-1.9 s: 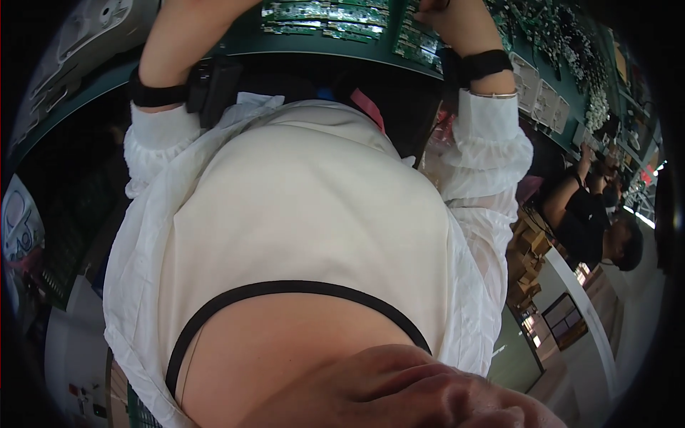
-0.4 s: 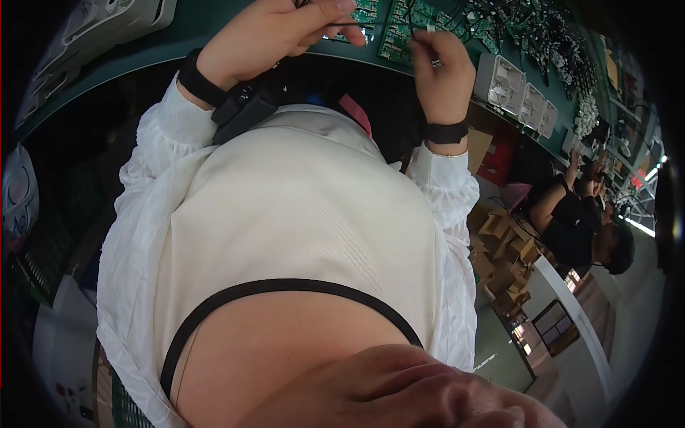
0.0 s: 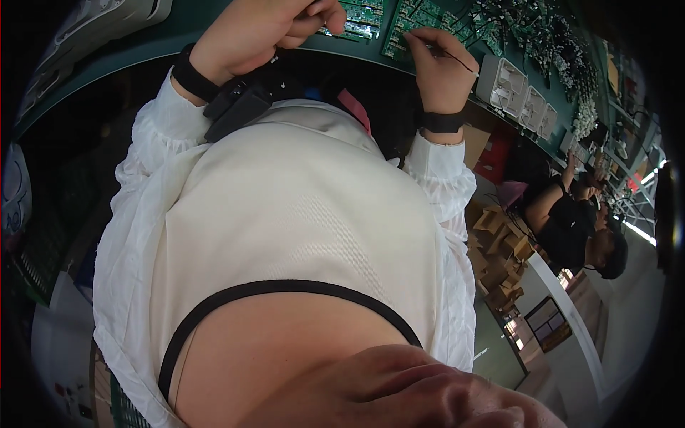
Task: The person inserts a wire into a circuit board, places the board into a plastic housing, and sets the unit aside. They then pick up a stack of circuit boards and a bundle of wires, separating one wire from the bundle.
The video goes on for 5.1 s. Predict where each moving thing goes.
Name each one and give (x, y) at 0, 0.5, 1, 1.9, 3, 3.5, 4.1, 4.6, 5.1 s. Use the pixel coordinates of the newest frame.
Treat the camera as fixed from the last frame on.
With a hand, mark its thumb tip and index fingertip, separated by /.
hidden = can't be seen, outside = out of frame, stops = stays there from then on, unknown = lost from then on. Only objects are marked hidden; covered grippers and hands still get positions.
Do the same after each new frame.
small bundle of black wires: (300, 27) (293, 26) (308, 24) (330, 19) (366, 79) (355, 36) (356, 39) (371, 85) (373, 84)
black wire with white connectors: (446, 52) (420, 34) (417, 16) hidden hidden hidden hidden hidden hidden
black wire with white connectors: hidden hidden hidden (385, 40) (444, 80) (402, 50) (415, 52) (432, 66) (429, 60)
left hand: outside/(331, 18) outside/(332, 17) outside/(341, 24) (371, 25)/(352, 51) (359, 76)/(388, 53) (385, 53)/(376, 57) (393, 69)/(380, 63) (368, 78)/(399, 52) (366, 73)/(395, 48)
right hand: (411, 38)/(415, 33) (408, 32)/(409, 24) (416, 38)/(419, 31) (411, 54)/(412, 43) (412, 55)/(416, 47) (421, 71)/(424, 59) (425, 59)/(427, 54) (408, 51)/(413, 45) (409, 44)/(411, 39)

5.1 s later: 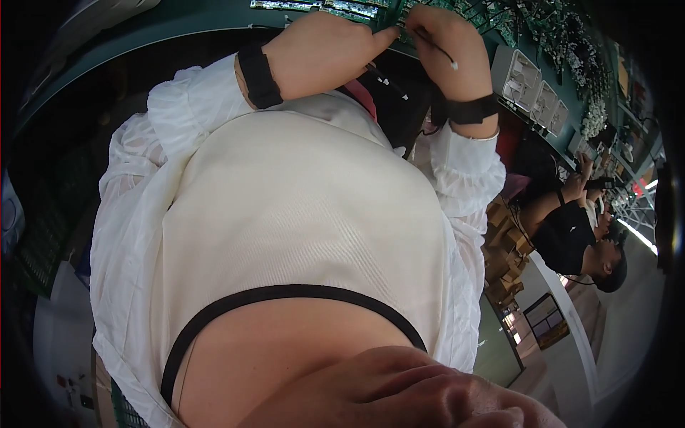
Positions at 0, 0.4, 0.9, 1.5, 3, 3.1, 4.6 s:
green circuit board panel: (417, 11) (417, 11) (417, 11) (457, 52) (599, 89) stops
small bundle of black wires: (372, 70) (377, 68) (343, 71) (342, 62) outside outside (262, 2)
black wire with white connectors: (435, 45) (417, 18) hidden hidden hidden hidden hidden
left hand: (365, 58)/(397, 31) (369, 57)/(397, 34) (344, 68)/(370, 31) (344, 63)/(369, 31) (345, 3)/outside (348, 7)/outside outside
right hand: (413, 27)/(415, 21) (420, 24)/(425, 15) (457, 66)/(470, 67) (483, 85)/(475, 79) (587, 134)/(585, 121) (579, 140)/(577, 126) (514, 80)/(526, 77)

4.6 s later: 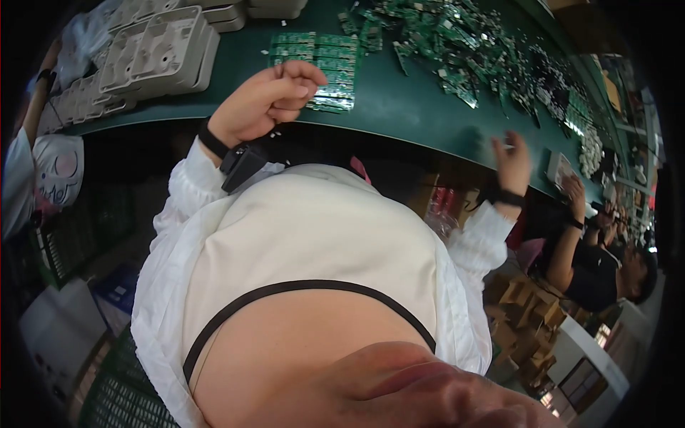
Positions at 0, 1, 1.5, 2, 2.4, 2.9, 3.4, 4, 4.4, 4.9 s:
green circuit board panel: (316, 66) (339, 68) (427, 121) (433, 122) (433, 122) (433, 122) (433, 122) (430, 120) (428, 121) (428, 129)
small bundle of black wires: (274, 96) (280, 80) (344, 114) (390, 114) (399, 115) (377, 105) (380, 109) (408, 149) (396, 152) (402, 169)
black wire with white connectors: hidden hidden hidden hidden (406, 144) (433, 120) (459, 124) (505, 139) (484, 168) (477, 167)
left hand: (310, 81)/(321, 82) (297, 85)/(289, 69) (364, 105)/(389, 109) (402, 103)/(432, 114) (413, 91)/(445, 99) (401, 93)/(412, 105) (414, 98)/(411, 105) (402, 145)/(417, 128) (389, 145)/(405, 127) (406, 173)/(413, 140)
right hand: (494, 139)/(505, 133) (387, 96)/(384, 88) (458, 158)/(457, 151) (429, 142)/(422, 133) (415, 156)/(405, 147) (449, 152)/(448, 149) (469, 141)/(463, 125) (481, 128)/(482, 121) (464, 157)/(467, 154) (460, 156)/(464, 152)

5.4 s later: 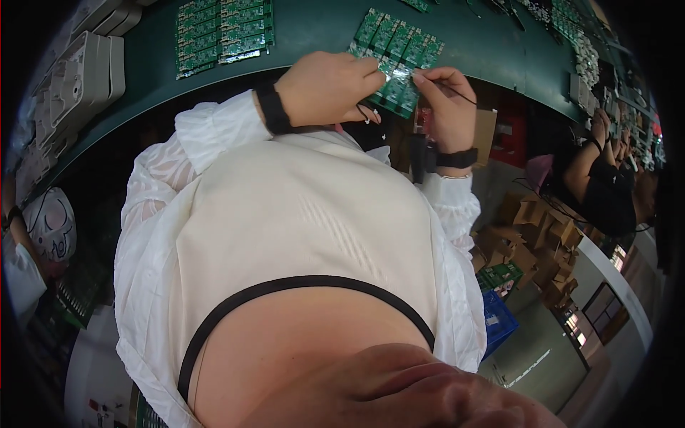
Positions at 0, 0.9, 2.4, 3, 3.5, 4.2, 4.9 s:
green circuit board panel: (393, 61) (363, 33) stops
small bundle of black wires: (362, 109) (347, 71) (350, 74) (348, 56) (328, 27) (329, 30) (334, 54)
black wire with white connectors: (455, 91) (432, 11) outside hidden hidden hidden hidden
black wire with white connectors: hidden hidden hidden (376, 66) (410, 39) (450, 29) (408, 9)
left hand: (364, 116)/(379, 80) (344, 66)/(350, 44) (346, 69)/(349, 50) (357, 51)/(353, 35) (357, 43)/(358, 33) (375, 38)/(378, 39) (347, 23)/(376, 35)
right hand: (420, 81)/(426, 74) (408, 12)/(410, 7) (395, 3)/outside (396, 70)/(395, 67) (452, 56)/(448, 52) (406, 35)/(402, 26) (387, 17)/(393, 12)

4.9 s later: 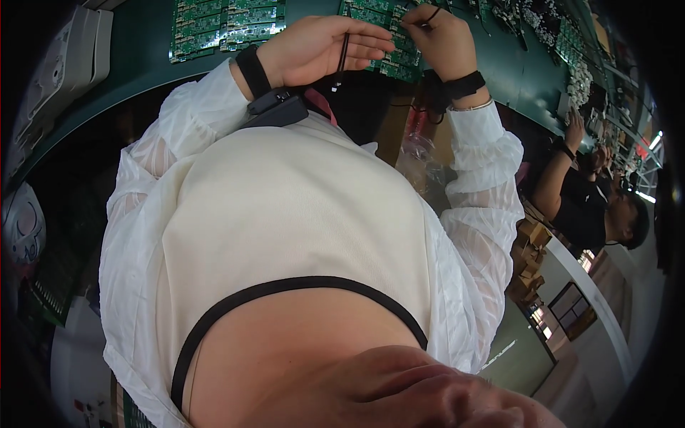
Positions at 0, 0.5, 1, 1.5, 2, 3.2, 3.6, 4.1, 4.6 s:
black wire with white connectors: (426, 18) (405, 13) hidden hidden hidden hidden hidden hidden hidden
black wire with white connectors: hidden hidden (356, 51) (456, 40) (432, 40) hidden hidden hidden hidden
black wire with white connectors: hidden hidden hidden hidden hidden (360, 41) (439, 85) (437, 39) (407, 37)
left hand: (363, 22)/(389, 38) (363, 23)/(388, 37) (361, 10)/(393, 16) (368, 20)/(385, 42) (358, 20)/(377, 37) (371, 6)/(396, 20) (365, 75)/(387, 28) (345, 64)/(364, 27) (356, 60)/(370, 27)
right hand: (403, 22)/(410, 18) (405, 20)/(410, 13) (364, 78)/(363, 66) (415, 42)/(420, 39) (401, 35)/(403, 34) (358, 67)/(364, 56) (414, 59)/(415, 51) (402, 42)/(403, 37) (399, 45)/(398, 41)

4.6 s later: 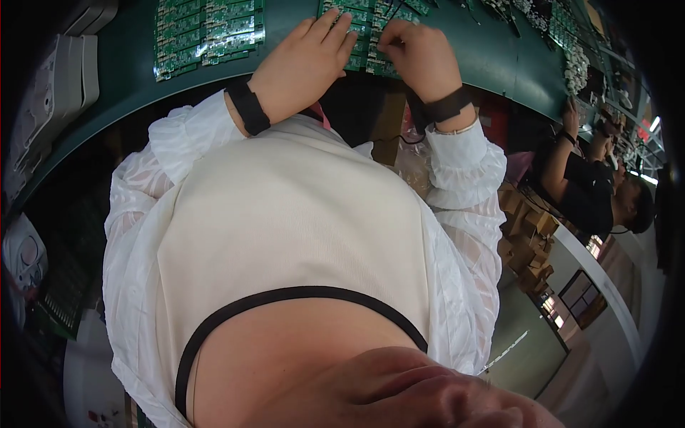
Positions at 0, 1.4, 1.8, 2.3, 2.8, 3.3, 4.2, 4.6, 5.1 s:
thick bundle of black wires: hidden outside outside (562, 2) (586, 33) (558, 27) (336, 34) (286, 21) (290, 29)
left hand: (343, 66)/(354, 31) (336, 81)/(344, 44) (319, 68)/(346, 43) (318, 66)/(344, 41) (322, 84)/(354, 36) (383, 34)/(389, 6) (344, 42)/(354, 55) outside/(316, 13) (295, 1)/(314, 13)
right hand: (387, 46)/(385, 42) outside outside outside (591, 33)/(586, 28) (565, 32)/(554, 22) (391, 13)/outside (357, 49)/(352, 34) (320, 63)/(321, 51)

